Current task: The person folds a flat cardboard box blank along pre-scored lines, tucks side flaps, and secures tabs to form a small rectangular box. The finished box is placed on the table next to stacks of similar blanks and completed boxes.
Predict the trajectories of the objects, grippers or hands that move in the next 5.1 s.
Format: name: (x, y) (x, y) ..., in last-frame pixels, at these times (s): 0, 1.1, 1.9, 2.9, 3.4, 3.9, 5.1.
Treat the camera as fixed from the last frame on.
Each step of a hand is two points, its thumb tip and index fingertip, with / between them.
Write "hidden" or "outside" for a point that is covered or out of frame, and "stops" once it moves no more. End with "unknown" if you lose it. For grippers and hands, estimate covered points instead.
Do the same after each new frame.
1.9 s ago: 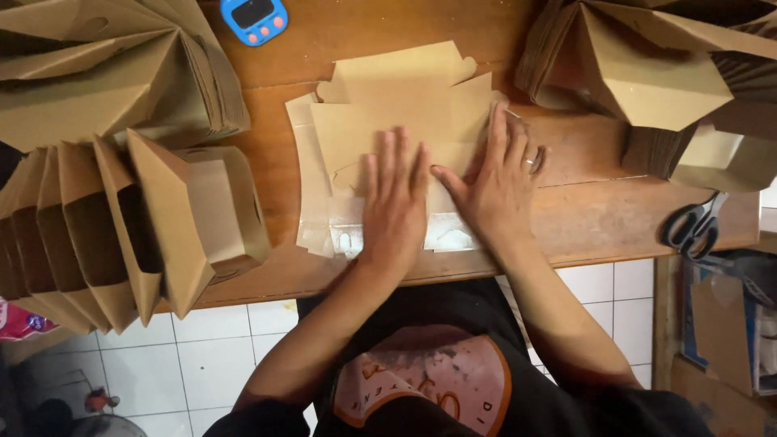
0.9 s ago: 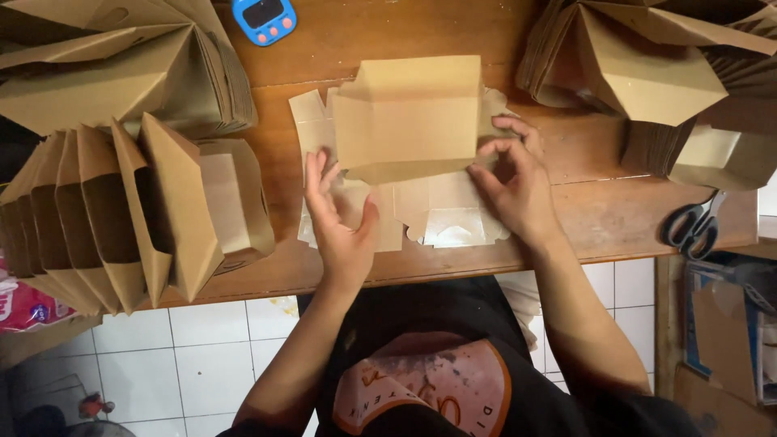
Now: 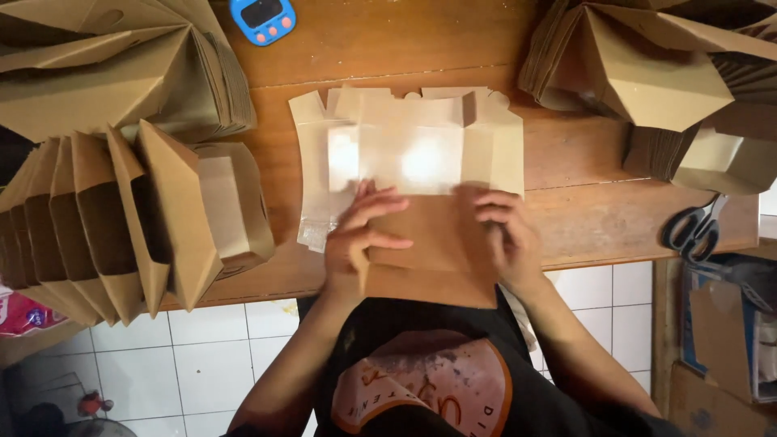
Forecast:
brown cardboard box blank: (422, 218) (430, 215) (432, 220) (438, 234) (437, 234) (429, 186) (405, 173)
left hand: (357, 260)/(409, 251) (358, 167)/(341, 134) (384, 148)/(412, 106) (420, 201)/(419, 162) (380, 199)/(354, 160) (437, 219)/(430, 179) (428, 230)/(413, 217)
right hand: (487, 218)/(477, 218) (474, 160)/(496, 112) (447, 140)/(437, 113) (441, 184)/(435, 166) (492, 176)/(513, 144) (510, 154)/(521, 136) (453, 210)/(454, 196)

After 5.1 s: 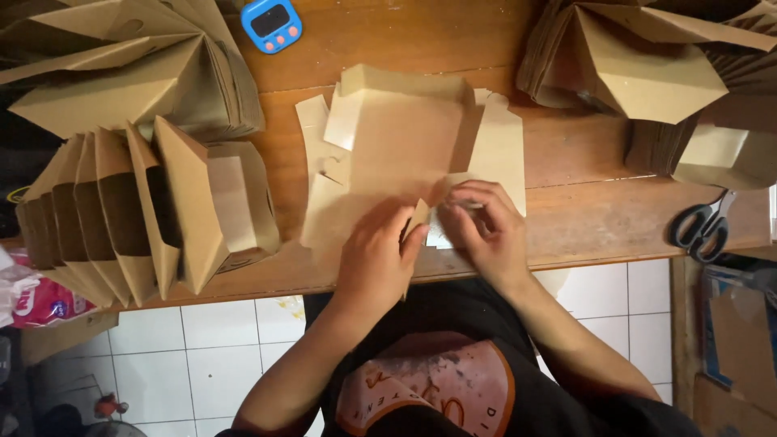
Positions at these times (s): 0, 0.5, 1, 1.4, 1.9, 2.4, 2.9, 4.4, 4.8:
brown cardboard box blank: (407, 170) (442, 174) (401, 184) (382, 193) (393, 200) (379, 189) (387, 180) (396, 195) (394, 192)
left hand: (429, 224)/(415, 212) (430, 244)/(424, 210) (405, 220)/(407, 219) (407, 204)/(411, 220) (405, 216)/(411, 220) (406, 196)/(411, 200) (401, 197)/(410, 165) (439, 217)/(422, 174) (435, 213)/(426, 181)
right hand: (453, 205)/(455, 192) (442, 209)/(465, 181) (430, 219)/(426, 200) (428, 235)/(410, 225) (446, 234)/(426, 228) (411, 222)/(402, 211) (422, 217)/(416, 201) (462, 208)/(488, 203) (460, 214)/(482, 192)

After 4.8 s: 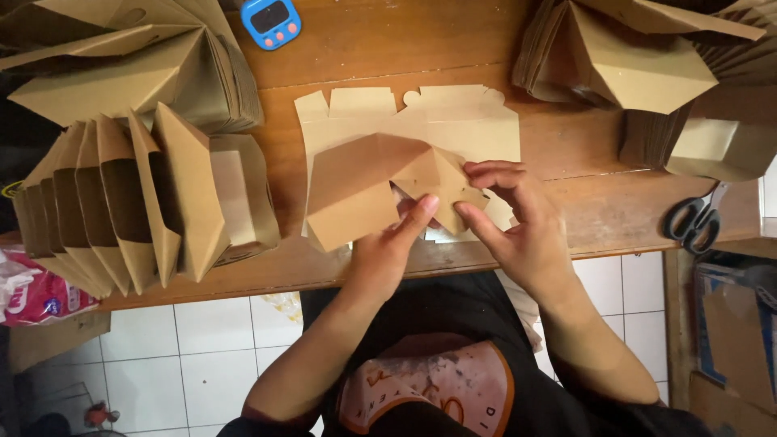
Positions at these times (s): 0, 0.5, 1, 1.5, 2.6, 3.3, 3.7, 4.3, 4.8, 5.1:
brown cardboard box blank: (391, 186) (396, 203) (385, 139) (420, 161) (384, 181) (381, 185) (383, 193) (378, 212) (387, 182) (438, 188)
left hand: (432, 206)/(422, 176) (455, 217)/(435, 189) (446, 185)/(448, 181) (458, 224)/(455, 214) (443, 200)/(441, 190) (444, 206)/(435, 196) (437, 216)/(435, 212) (436, 210)/(426, 188) (436, 216)/(435, 188) (440, 228)/(460, 193)
right hand: (457, 206)/(478, 185) (470, 210)/(474, 192) (446, 228)/(450, 205) (481, 181)/(489, 156) (464, 194)/(466, 184) (450, 198)/(455, 196) (450, 207)/(454, 202) (453, 213)/(451, 210) (440, 216)/(435, 202) (503, 166)/(508, 174)

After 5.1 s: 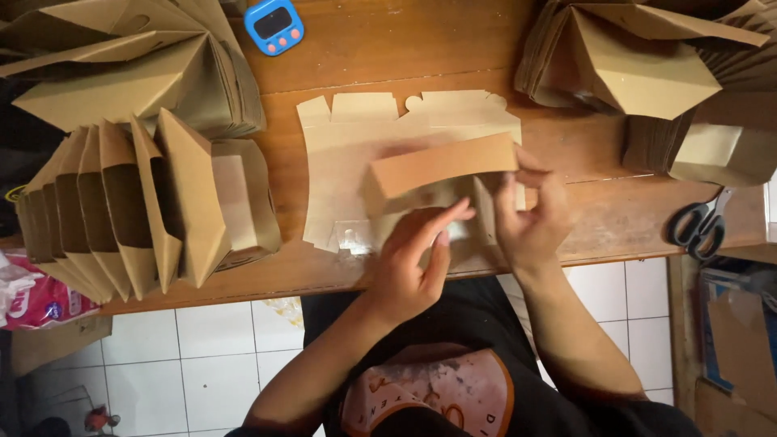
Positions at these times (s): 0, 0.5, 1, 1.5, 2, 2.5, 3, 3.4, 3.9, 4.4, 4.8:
brown cardboard box blank: (443, 192) (453, 222) (457, 199) (458, 197) (456, 193) (457, 204) (457, 198) (462, 202) (459, 198) (459, 197) (463, 190)
left hand: (445, 232)/(466, 197) (375, 214)/(375, 206) (410, 209)/(404, 201) (421, 217)/(423, 213) (425, 225)/(424, 219) (407, 219)/(406, 213) (402, 218)/(402, 211) (409, 222)/(409, 215) (412, 221)/(414, 212) (410, 213)/(409, 205) (411, 206)/(405, 202)
right hand: (509, 170)/(513, 178) (516, 153)/(526, 153) (442, 210)/(446, 209) (437, 218)/(446, 213) (432, 214)/(442, 211) (430, 231)/(438, 226) (439, 219)/(446, 213) (434, 232)/(451, 223) (437, 224)/(448, 215) (424, 213)/(439, 208) (426, 212)/(424, 205)

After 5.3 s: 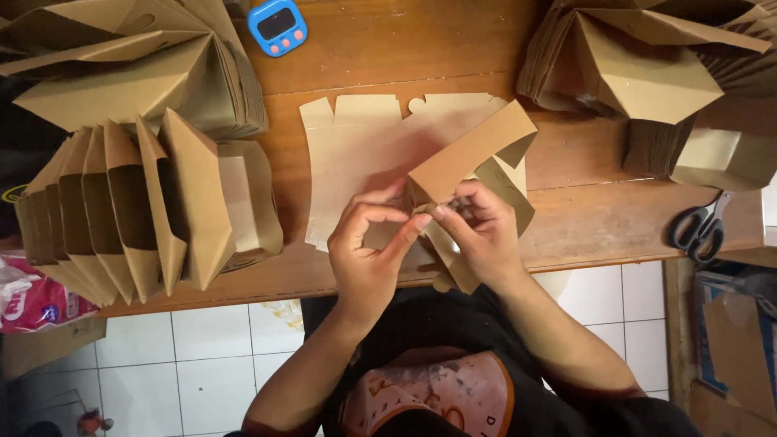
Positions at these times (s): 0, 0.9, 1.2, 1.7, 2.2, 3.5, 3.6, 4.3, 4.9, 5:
brown cardboard box blank: (471, 194) (475, 205) (473, 210) (449, 218) (452, 236) (472, 206) (473, 208) (419, 162) (394, 171) (381, 180)
left hand: (426, 215)/(406, 213) (440, 220)/(421, 184) (432, 216)/(421, 193) (386, 207)/(377, 159) (401, 189)/(380, 145) (428, 231)/(408, 193) (428, 230)/(408, 194) (403, 194)/(370, 173) (406, 238)/(375, 192) (414, 227)/(425, 194)
right hand: (434, 211)/(441, 202) (428, 223)/(439, 218) (433, 217)/(435, 211) (432, 216)/(419, 210) (493, 169)/(495, 145) (535, 158)/(553, 140) (533, 158)/(551, 141) (500, 165)/(545, 136) (434, 235)/(438, 210) (445, 239)/(447, 206)

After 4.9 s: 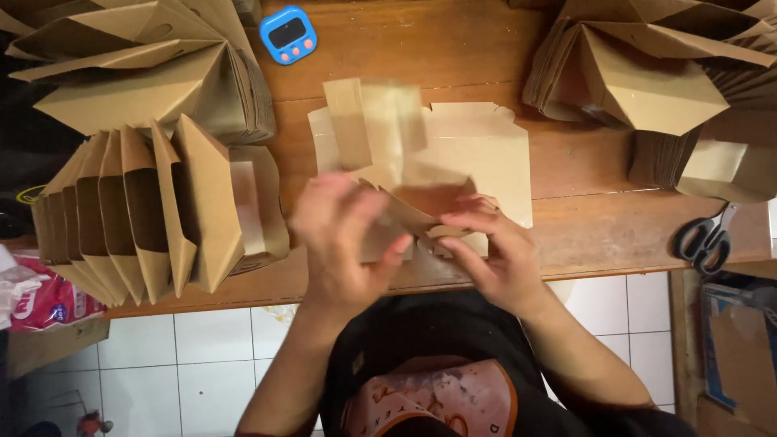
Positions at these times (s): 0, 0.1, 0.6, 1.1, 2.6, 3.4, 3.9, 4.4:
brown cardboard box blank: (398, 176) (386, 185) (393, 209) (390, 210) (401, 200) (406, 197) (415, 207) (417, 226)
left hand: (409, 243)/(379, 197) (417, 232)/(429, 199) (427, 215)/(423, 196) (425, 217)/(413, 218) (416, 242)/(432, 199) (410, 243)/(409, 226) (435, 270)/(425, 281) (448, 293)/(449, 276)
right hand: (438, 241)/(441, 216) (448, 245)/(451, 212) (450, 243)/(470, 206) (442, 247)/(433, 229) (435, 225)/(441, 217) (448, 285)/(444, 262) (442, 280)/(471, 269) (451, 275)/(480, 274)

